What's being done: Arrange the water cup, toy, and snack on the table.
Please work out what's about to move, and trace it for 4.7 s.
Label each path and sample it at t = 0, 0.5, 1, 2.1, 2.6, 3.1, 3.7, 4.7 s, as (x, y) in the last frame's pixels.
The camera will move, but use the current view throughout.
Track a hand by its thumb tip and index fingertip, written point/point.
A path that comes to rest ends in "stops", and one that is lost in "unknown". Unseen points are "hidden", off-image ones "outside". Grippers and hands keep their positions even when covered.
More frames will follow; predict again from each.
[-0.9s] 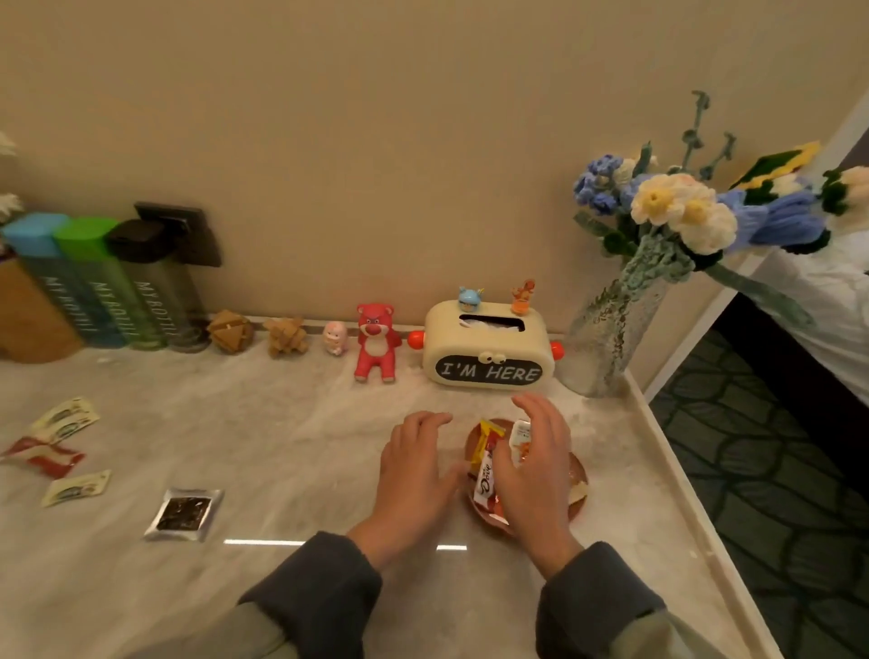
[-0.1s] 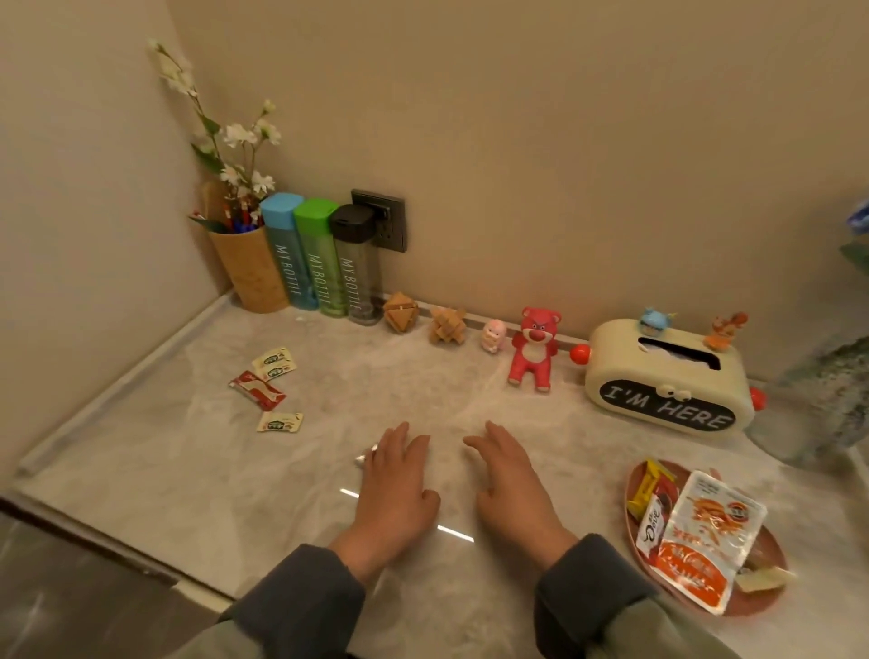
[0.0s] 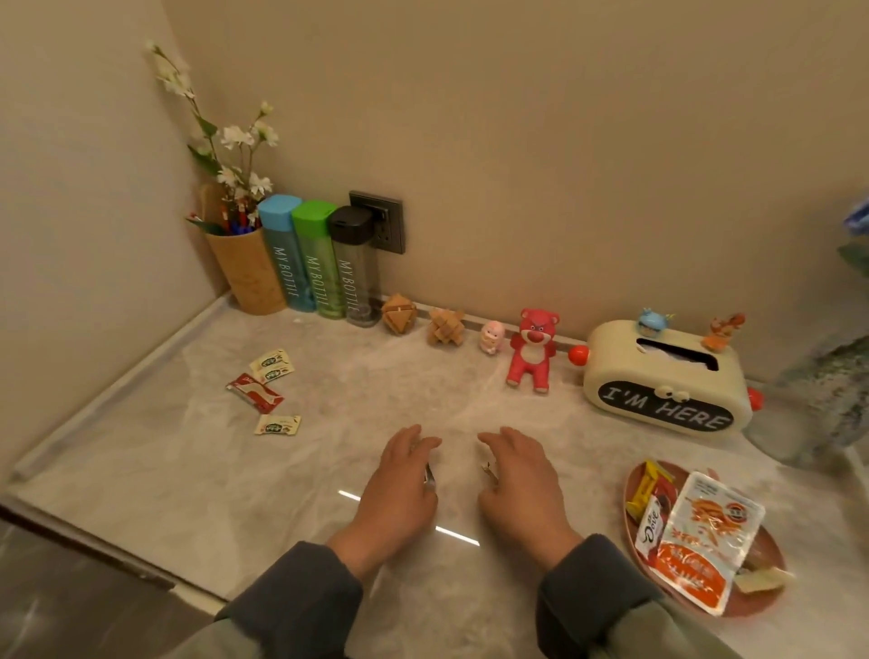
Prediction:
silver foil packet: (428, 476) (550, 508) (728, 555) (633, 512) hidden hidden hidden (669, 578)
red snack packet: (255, 393) (255, 393) (255, 393) (255, 393) (263, 401) (293, 392) (597, 473) (685, 527)
cream candy packet: (277, 425) (277, 425) (277, 425) (277, 425) (270, 425) (327, 406) (655, 506) (709, 538)
small cream candy: (489, 469) (545, 495) (730, 527) hidden hidden hidden hidden hidden
left hand: (425, 481)/(437, 432) (503, 457)/(517, 443) (711, 527)/(721, 510) (338, 386)/(335, 353) (244, 402)/(267, 374) (286, 397)/(294, 386) (593, 474)/(597, 487) (688, 524)/(656, 467)
right hand: (487, 480)/(478, 433) (527, 495)/(519, 485) (722, 534)/(714, 495) (364, 401)/(380, 353) (256, 421)/(270, 398) (314, 408)/(310, 408) (649, 502)/(643, 500) (733, 543)/(759, 532)

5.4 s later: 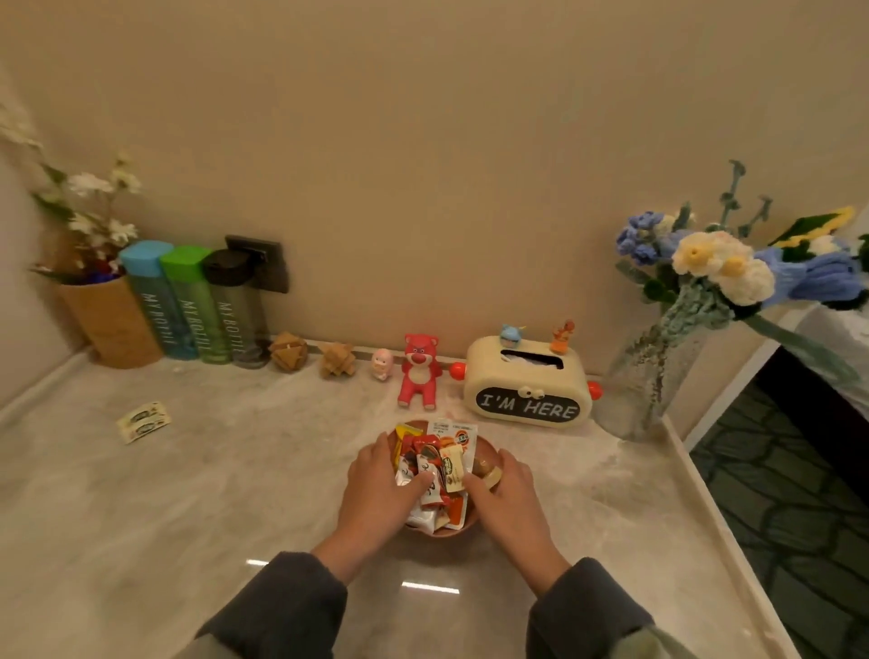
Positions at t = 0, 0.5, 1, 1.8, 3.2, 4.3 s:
brown plate of snacks: (443, 478) (263, 452) (212, 439) (108, 403) (108, 403) (104, 409)
silver foil packet: (422, 518) (249, 489) (218, 479) hidden (197, 467) (169, 459)
red snack packet: (428, 470) (225, 439) (189, 431) (128, 409) (128, 409) (120, 420)
cream candy packet: (454, 467) (275, 439) (243, 433) (243, 427) hidden (211, 417)
cream candy packet: (147, 427) (147, 427) (147, 427) (146, 427) (258, 402) hidden
cream candy packet: (141, 416) (141, 416) (141, 416) (144, 417) (216, 411) (190, 413)
left hand: (430, 466)/(394, 431) (261, 443)/(236, 417) (223, 435)/(213, 418) (123, 420)/(130, 394) (207, 410)/(207, 404) (162, 400)/(162, 389)
right hand: (467, 468)/(482, 444) (295, 439)/(320, 414) (267, 433)/(306, 411) (126, 420)/(128, 402) (228, 398)/(235, 413) (224, 405)/(256, 392)

